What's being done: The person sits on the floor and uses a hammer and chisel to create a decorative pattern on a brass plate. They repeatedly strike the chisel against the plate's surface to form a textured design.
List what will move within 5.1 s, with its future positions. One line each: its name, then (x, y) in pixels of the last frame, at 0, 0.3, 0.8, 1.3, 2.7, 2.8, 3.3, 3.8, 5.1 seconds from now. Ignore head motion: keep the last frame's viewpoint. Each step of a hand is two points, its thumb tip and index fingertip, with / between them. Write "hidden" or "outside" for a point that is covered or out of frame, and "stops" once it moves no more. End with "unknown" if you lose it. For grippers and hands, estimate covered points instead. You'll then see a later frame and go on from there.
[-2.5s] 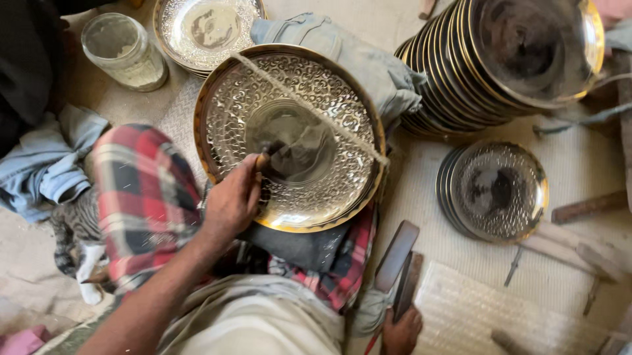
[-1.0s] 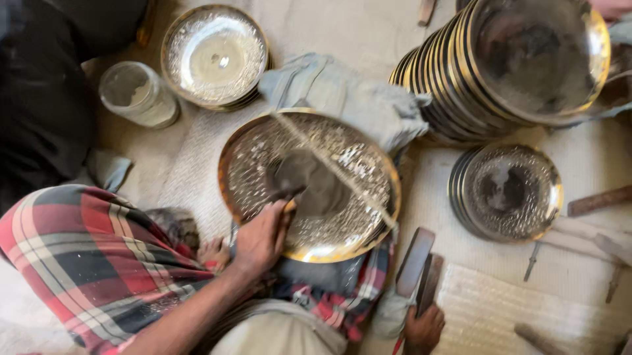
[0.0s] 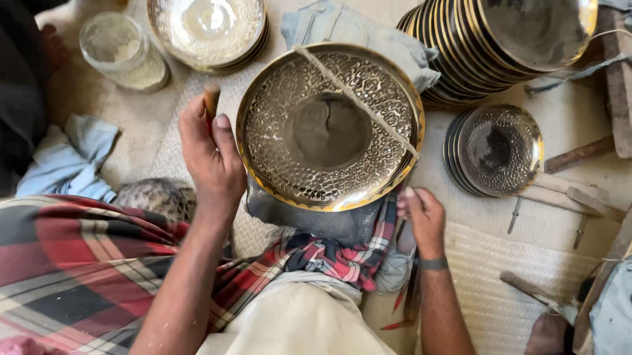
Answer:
long wooden mallet bar: (412, 281) (423, 272) (466, 283) (406, 215) (433, 212) (419, 190) (426, 206) (448, 177) (415, 214)
small chisel with red band: (211, 105) (278, 192) (324, 172) (323, 187) (329, 174) (326, 173) (321, 178) (332, 178) (330, 175)
left hand: (227, 122)/(221, 101) (286, 199)/(274, 174) (330, 184)/(319, 158) (337, 185)/(327, 165) (336, 182)/(329, 158) (335, 182)/(327, 158) (331, 182)/(321, 163) (335, 188)/(331, 163) (334, 185)/(333, 161)
right hand: (408, 195)/(407, 195) (408, 270)/(435, 263) (440, 295)/(456, 284) (427, 227)/(416, 185) (443, 209)/(420, 157) (455, 205)/(420, 164) (438, 226)/(442, 164) (424, 202)/(444, 140) (434, 226)/(425, 170)

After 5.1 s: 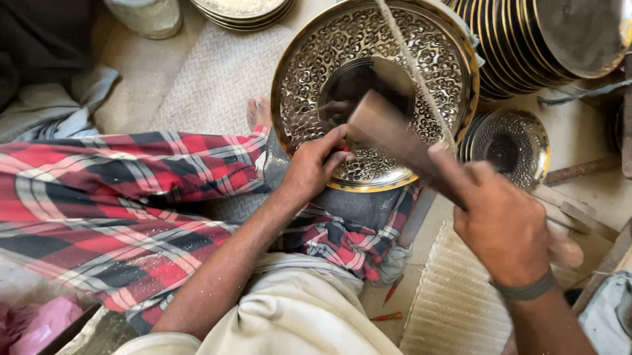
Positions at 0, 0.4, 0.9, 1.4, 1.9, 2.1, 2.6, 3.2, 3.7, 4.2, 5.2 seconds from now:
long wooden mallet bar: (449, 177) (438, 170) (488, 186) (468, 184) (447, 188) (466, 186) (458, 187) (457, 191) (459, 188) (473, 190) (472, 179)
small chisel with red band: (345, 145) (342, 140) (363, 150) (366, 147) (362, 152) (362, 150) (365, 142) (370, 152) (372, 151) (371, 151) (368, 155)
left hand: (346, 156)/(349, 130) (349, 150)/(350, 126) (361, 165)/(377, 134) (360, 163)/(377, 132) (359, 165)/(377, 134) (359, 165)/(377, 135) (366, 160)/(377, 129) (369, 168)/(383, 137) (367, 167)/(383, 138) (366, 167)/(384, 135) (364, 170)/(379, 140)
right hand: (452, 201)/(453, 139) (447, 206)/(458, 147) (436, 214)/(473, 175) (450, 213)/(473, 161) (450, 209)/(467, 162) (459, 223)/(468, 171) (444, 219)/(478, 162) (460, 214)/(485, 161) (456, 215)/(490, 165) (461, 219)/(495, 170) (455, 216)/(469, 161)

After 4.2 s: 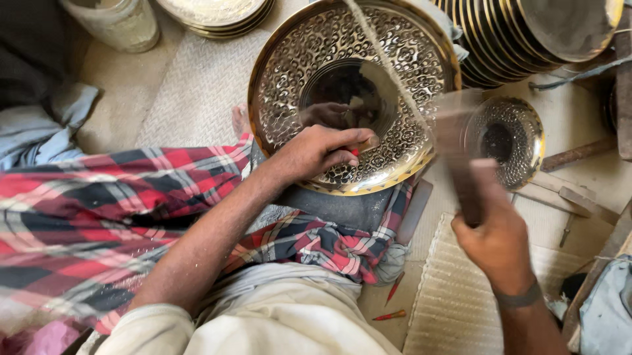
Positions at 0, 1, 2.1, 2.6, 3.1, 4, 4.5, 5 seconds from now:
long wooden mallet bar: (464, 182) (462, 171) (503, 167) (430, 208) (445, 192) (445, 195) (473, 200) (455, 212)
small chisel with red band: (359, 149) (356, 152) (351, 153) (360, 160) (364, 159) (363, 161) (367, 167) (367, 170)
left hand: (355, 165)/(371, 132) (354, 168)/(367, 137) (348, 168)/(360, 139) (357, 172)/(372, 142) (359, 171)/(376, 139) (358, 173)/(376, 142) (359, 176)/(383, 153) (358, 181)/(385, 159)
right hand: (453, 212)/(484, 162) (448, 209)/(459, 153) (452, 207)/(486, 155) (425, 232)/(444, 201) (446, 214)/(466, 173) (444, 222)/(458, 185) (429, 222)/(457, 191) (416, 231)/(444, 205)

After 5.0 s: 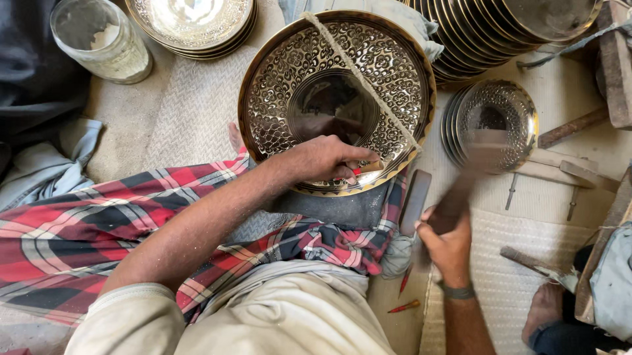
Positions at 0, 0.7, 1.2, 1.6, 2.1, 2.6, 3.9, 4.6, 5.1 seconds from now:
long wooden mallet bar: (454, 202) (448, 204) (452, 204) (417, 216) (415, 221) (410, 212) (403, 215) (472, 144) (435, 157)
small chisel with red band: (362, 170) (361, 168) (359, 171) (359, 178) (352, 175) (353, 175) (348, 172) (338, 152) (337, 152)
left hand: (355, 181)/(378, 157) (353, 177)/(378, 159) (352, 178)/(377, 161) (348, 186)/(376, 173) (337, 183)/(367, 166) (341, 184)/(368, 168) (341, 178)/(368, 162) (339, 166)/(340, 138) (338, 164)/(341, 135)
right hand: (417, 224)/(443, 196) (418, 228)/(437, 203) (422, 228)/(443, 199) (407, 236)/(428, 214) (402, 241)/(423, 218) (408, 237)/(425, 213) (398, 241)/(415, 215) (432, 187)/(443, 145) (441, 188)/(441, 148)

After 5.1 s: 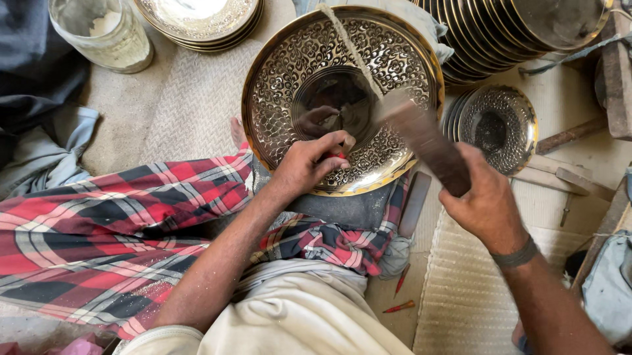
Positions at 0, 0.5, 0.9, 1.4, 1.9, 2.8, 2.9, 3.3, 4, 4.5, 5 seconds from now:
long wooden mallet bar: (441, 160) (431, 164) (462, 155) (422, 158) (443, 162) (444, 162) (446, 136) (430, 155) (454, 160) (433, 155) (476, 148)
small chisel with red band: (343, 151) (343, 153) (345, 153) (325, 154) (326, 165) (326, 160) (326, 153) (329, 155) (330, 158) (330, 153) (316, 159)
left hand: (344, 163)/(348, 134) (345, 165)/(351, 134) (347, 163)/(351, 135) (331, 162)/(323, 143) (333, 165)/(324, 143) (335, 166)/(328, 140) (335, 164)/(325, 141) (336, 162)/(328, 143) (336, 160)/(328, 139) (336, 163)/(330, 139) (328, 166)/(315, 148)
right hand: (446, 191)/(448, 151) (446, 192)/(449, 147) (452, 187)/(471, 137) (437, 189)/(437, 139) (436, 174)/(424, 125) (445, 175)/(429, 131) (440, 177)/(435, 124) (447, 184)/(444, 132) (445, 174)/(435, 127) (445, 169)/(430, 137) (463, 166)/(450, 120)

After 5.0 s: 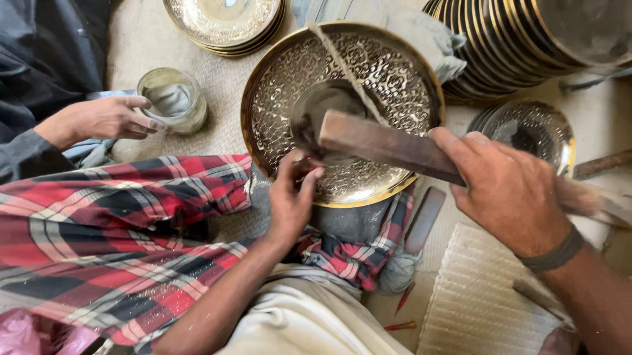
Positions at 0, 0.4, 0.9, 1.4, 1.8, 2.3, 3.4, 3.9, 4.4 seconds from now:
long wooden mallet bar: (464, 166) (418, 149) (418, 134) (425, 144) (395, 133) (394, 134) (419, 151) (406, 154) (415, 143)
small chisel with red band: (309, 165) (311, 171) (310, 168) (310, 170) (309, 163) (310, 164) (312, 168) (307, 162) (321, 158)
left hand: (321, 172)/(309, 154) (322, 176)/(306, 155) (319, 173)/(304, 155) (318, 173)/(303, 151) (318, 172)/(301, 150) (320, 174)/(304, 151) (320, 175)/(307, 151) (319, 168)/(303, 144) (328, 173)/(321, 143)
right hand: (451, 182)/(439, 135) (421, 171)/(402, 120) (427, 139)/(391, 111) (422, 150)/(388, 114) (403, 154)/(379, 104) (406, 156)/(385, 107) (411, 166)/(390, 116) (426, 177)/(404, 128) (413, 179)/(418, 130)

